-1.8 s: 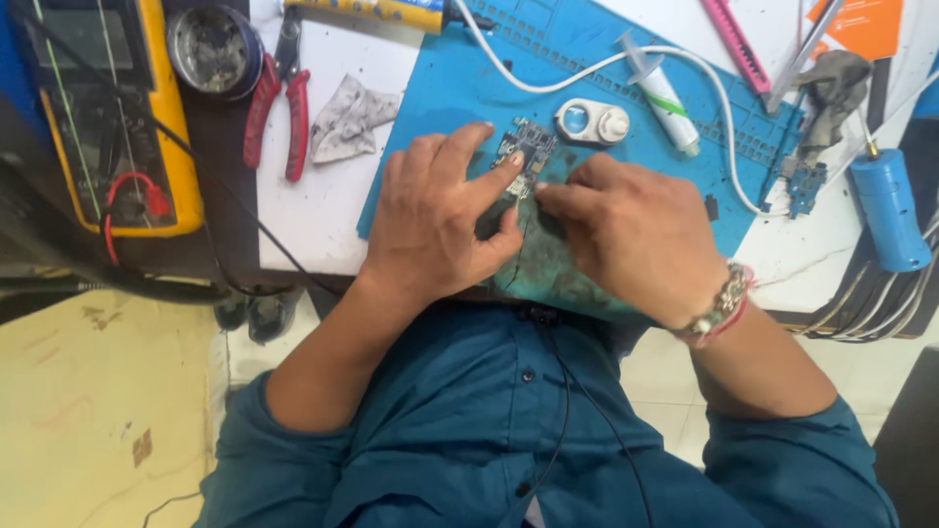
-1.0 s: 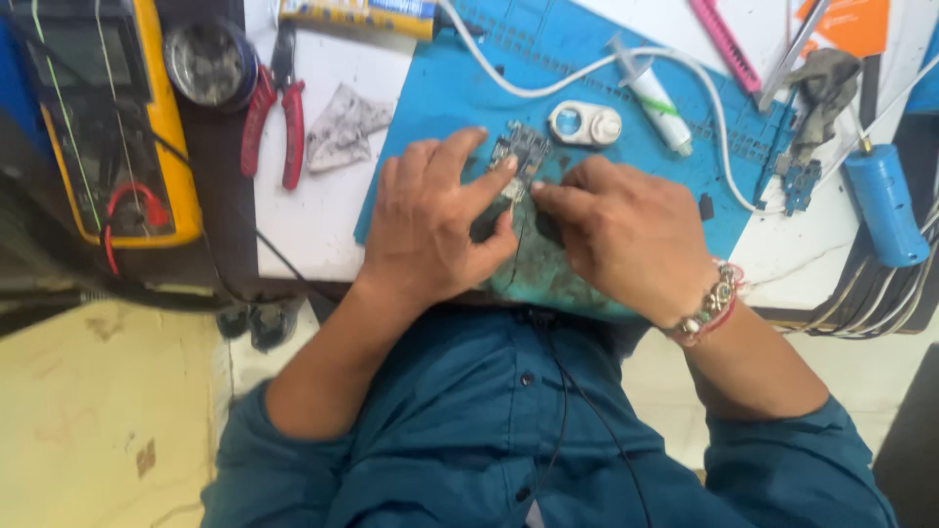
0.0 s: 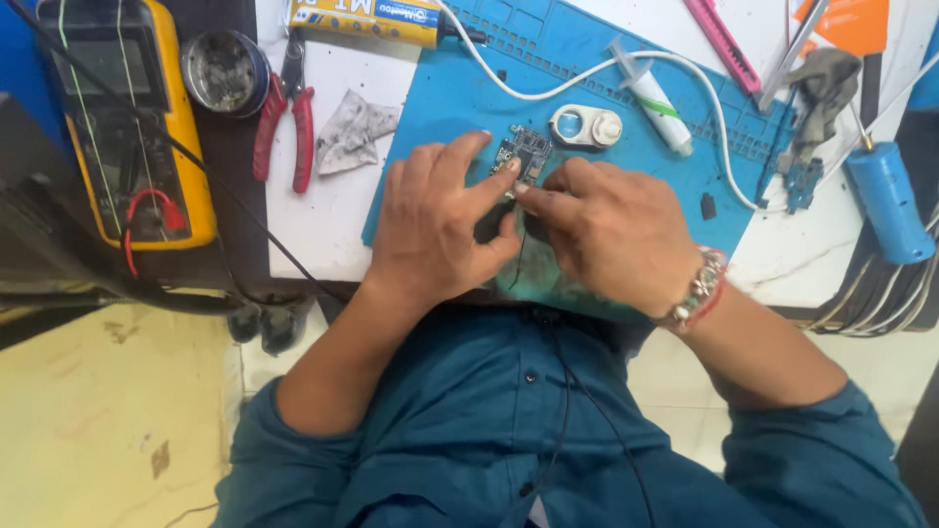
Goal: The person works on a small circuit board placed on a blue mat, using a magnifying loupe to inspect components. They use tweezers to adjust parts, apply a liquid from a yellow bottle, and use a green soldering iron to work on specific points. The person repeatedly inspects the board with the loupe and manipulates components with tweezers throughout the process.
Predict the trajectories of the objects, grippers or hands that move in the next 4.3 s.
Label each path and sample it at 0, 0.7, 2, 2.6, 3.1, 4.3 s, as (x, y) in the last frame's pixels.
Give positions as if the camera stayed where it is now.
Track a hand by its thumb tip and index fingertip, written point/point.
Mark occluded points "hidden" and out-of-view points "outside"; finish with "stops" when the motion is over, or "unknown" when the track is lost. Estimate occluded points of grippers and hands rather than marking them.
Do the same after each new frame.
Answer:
white magnifying loupe: (585, 126) (585, 126) (542, 201) (540, 202) (539, 204) (610, 129)
red and white toothbrush: hidden (674, 92) (727, 105) stops
right hand: (552, 230)/(518, 200) (663, 123)/(650, 103) (536, 220)/(558, 184) (534, 222)/(554, 185) (533, 223)/(555, 187) (725, 106)/(743, 83)

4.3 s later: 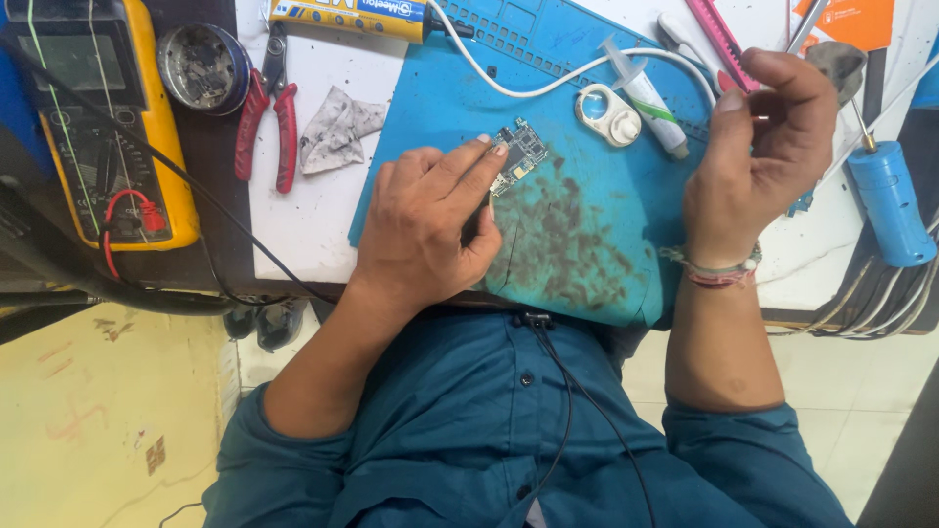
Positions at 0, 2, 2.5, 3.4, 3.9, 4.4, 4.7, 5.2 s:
green soldering iron: hidden hidden hidden (694, 208) (639, 210) (626, 214) stops
left hand: (484, 213)/(502, 149) (472, 212)/(486, 151) (473, 212)/(486, 153) (483, 213)/(473, 188) stops
right hand: (731, 93)/(751, 68) outside (865, 81)/(885, 66) (680, 191)/(687, 183) (607, 192)/(613, 186) (593, 195)/(598, 189) stops

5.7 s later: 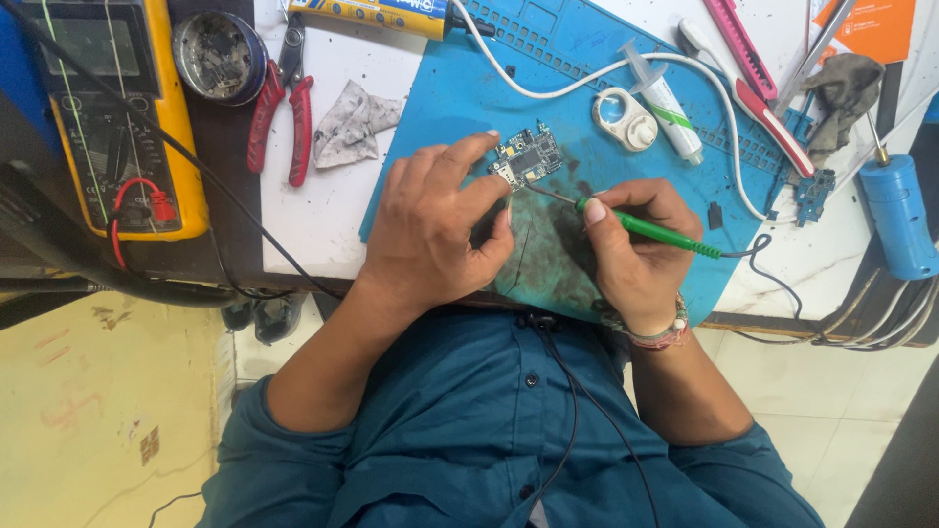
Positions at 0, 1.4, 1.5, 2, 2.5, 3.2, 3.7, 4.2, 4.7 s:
green soldering iron: (629, 221) hidden hidden (622, 226) (623, 224) (622, 226) (616, 235) stops

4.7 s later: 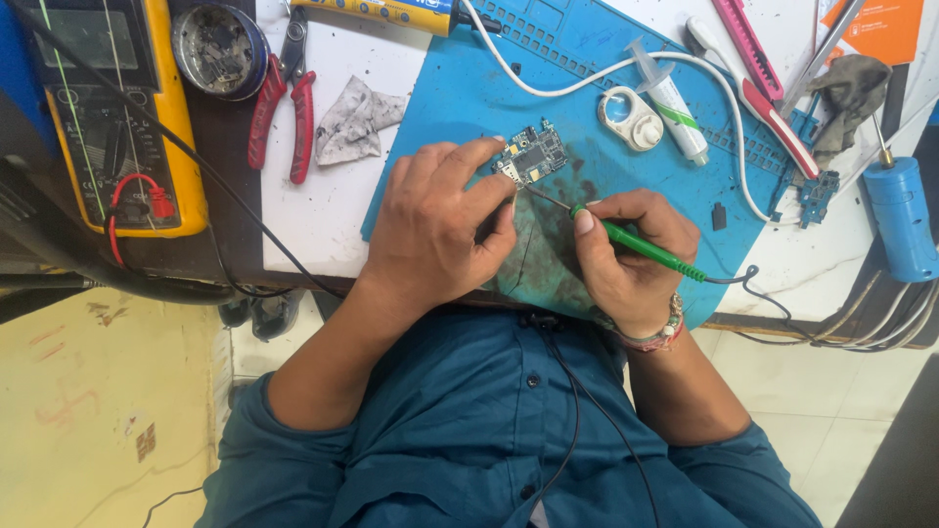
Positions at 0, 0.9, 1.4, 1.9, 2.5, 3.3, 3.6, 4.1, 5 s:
green soldering iron: (621, 235) (621, 236) (620, 236) (616, 238) (612, 243) (609, 243) (602, 250) stops
right hand: (585, 210)/(597, 212) (585, 210)/(598, 212) (584, 210)/(597, 212) (583, 211)/(595, 215) (579, 215)/(593, 220) (576, 215)/(592, 219) (571, 222)/(583, 219) stops

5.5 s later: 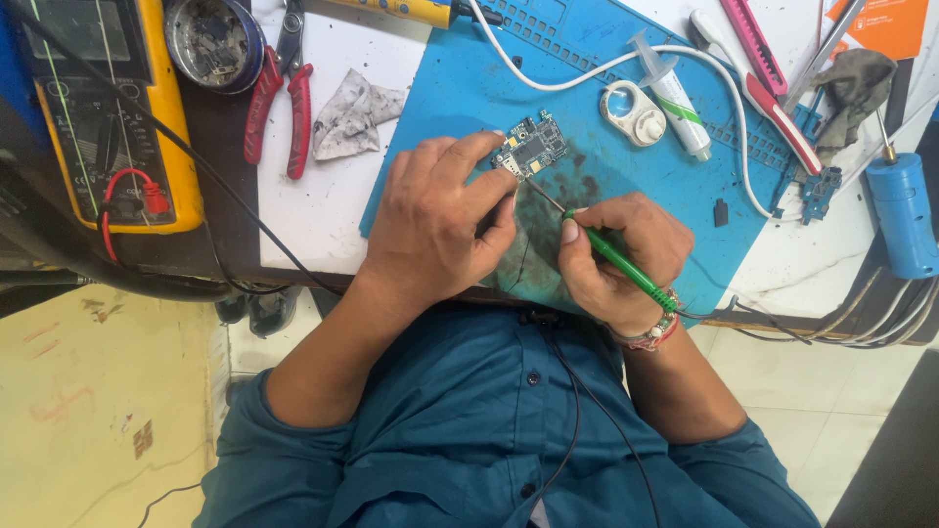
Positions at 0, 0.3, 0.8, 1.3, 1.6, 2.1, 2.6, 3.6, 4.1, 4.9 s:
small circuit board: (530, 147) (529, 147) (530, 148) (530, 148) (531, 147) (532, 147) (531, 146) (541, 151) (552, 159) (550, 167)
green soldering iron: (603, 246) (603, 247) (604, 248) (603, 249) (601, 249) (603, 249) (601, 248) (739, 241) hidden hidden
left hand: (506, 205)/(507, 180) (506, 205)/(507, 180) (509, 204)/(506, 181) (509, 204)/(506, 181) (508, 206)/(506, 182) (510, 205)/(506, 184) (509, 204)/(506, 181) (518, 207)/(519, 185) (526, 206)/(522, 181) (523, 218)/(513, 170)
right hand: (571, 219)/(586, 220) (573, 220)/(586, 220) (574, 220)/(587, 220) (572, 222)/(586, 220) (571, 223)/(585, 221) (572, 220)/(586, 220) (572, 221)/(587, 222) (724, 208)/(735, 212) outside (863, 66)/(865, 49)

